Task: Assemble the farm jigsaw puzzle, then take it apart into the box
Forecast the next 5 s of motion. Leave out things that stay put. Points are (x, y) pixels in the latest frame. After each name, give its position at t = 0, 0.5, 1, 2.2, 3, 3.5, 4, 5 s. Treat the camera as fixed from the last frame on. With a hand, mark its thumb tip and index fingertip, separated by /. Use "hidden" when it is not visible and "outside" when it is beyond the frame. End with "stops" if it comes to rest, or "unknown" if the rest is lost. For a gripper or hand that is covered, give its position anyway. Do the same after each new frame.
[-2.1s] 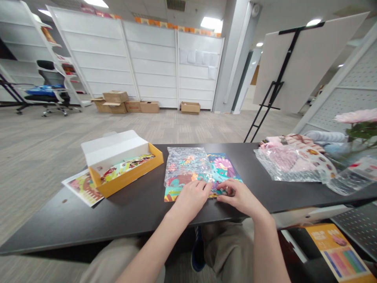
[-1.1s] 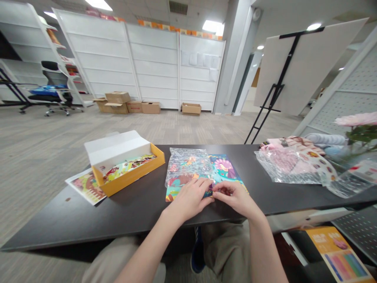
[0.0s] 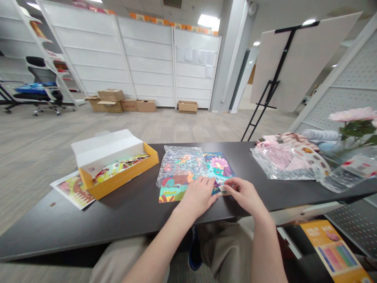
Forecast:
teal and purple puzzle piece: (222, 187) (221, 186) (219, 184) hidden (184, 185) hidden hidden hidden
left hand: (218, 194)/(215, 183) (217, 195)/(214, 185) (214, 190)/(215, 180) (222, 207)/(213, 187) (170, 181)/(176, 169) (174, 186)/(176, 168) (187, 183)/(189, 174) (224, 197)/(220, 191)
right hand: (225, 186)/(224, 187) (225, 187)/(223, 190) (224, 184)/(222, 188) (206, 193)/(211, 190) (188, 185)/(190, 187) (199, 177)/(198, 175) (227, 185)/(231, 179) (233, 189)/(239, 186)

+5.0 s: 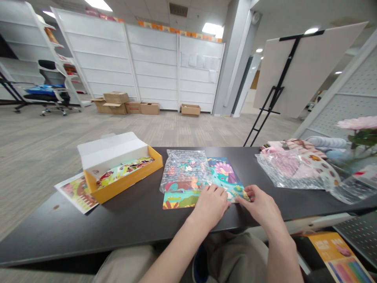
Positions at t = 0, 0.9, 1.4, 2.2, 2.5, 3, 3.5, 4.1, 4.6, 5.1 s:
green and teal puzzle piece: (239, 193) (238, 191) (239, 190) (239, 191) (238, 192) (236, 191) (234, 189) (235, 183) (213, 189) hidden
left hand: (230, 204)/(226, 199) (230, 201)/(226, 200) (228, 200)/(227, 201) (228, 199)/(228, 200) (229, 202)/(229, 200) (228, 200)/(230, 200) (233, 203)/(228, 189) (226, 194)/(226, 186) (209, 186)/(211, 185) (178, 181)/(183, 172)
right hand: (239, 196)/(245, 194) (240, 192)/(242, 190) (244, 192)/(244, 190) (240, 193)/(237, 191) (241, 191)/(240, 191) (235, 196)/(230, 188) (234, 191)/(230, 189) (238, 183)/(237, 181) (220, 191)/(216, 188) (202, 194)/(198, 185)

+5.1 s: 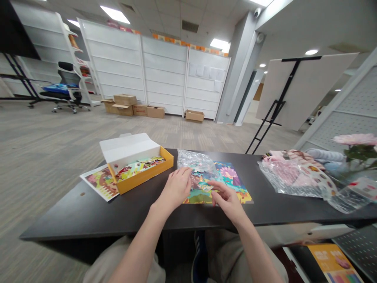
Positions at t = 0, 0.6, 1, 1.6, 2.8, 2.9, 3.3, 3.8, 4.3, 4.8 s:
multicolored puzzle piece: hidden hidden hidden hidden (241, 186) (241, 186) (241, 185) (240, 184) (216, 180) hidden
left hand: (189, 179)/(193, 172) (192, 183)/(195, 173) (189, 191)/(191, 184) (195, 186)/(194, 176) (196, 194)/(196, 175) (196, 194)/(197, 176) (198, 194)/(198, 176) (198, 194)/(198, 177) (200, 191)/(200, 175) (194, 192)/(193, 172)
right hand: (211, 192)/(207, 184) (227, 175)/(225, 178) (226, 187)/(230, 181) (228, 190)/(229, 180) (238, 185)/(244, 184) (237, 187)/(243, 184) (239, 188)/(242, 182) (238, 187)/(236, 183) (218, 180)/(221, 182) (237, 177)/(236, 179)

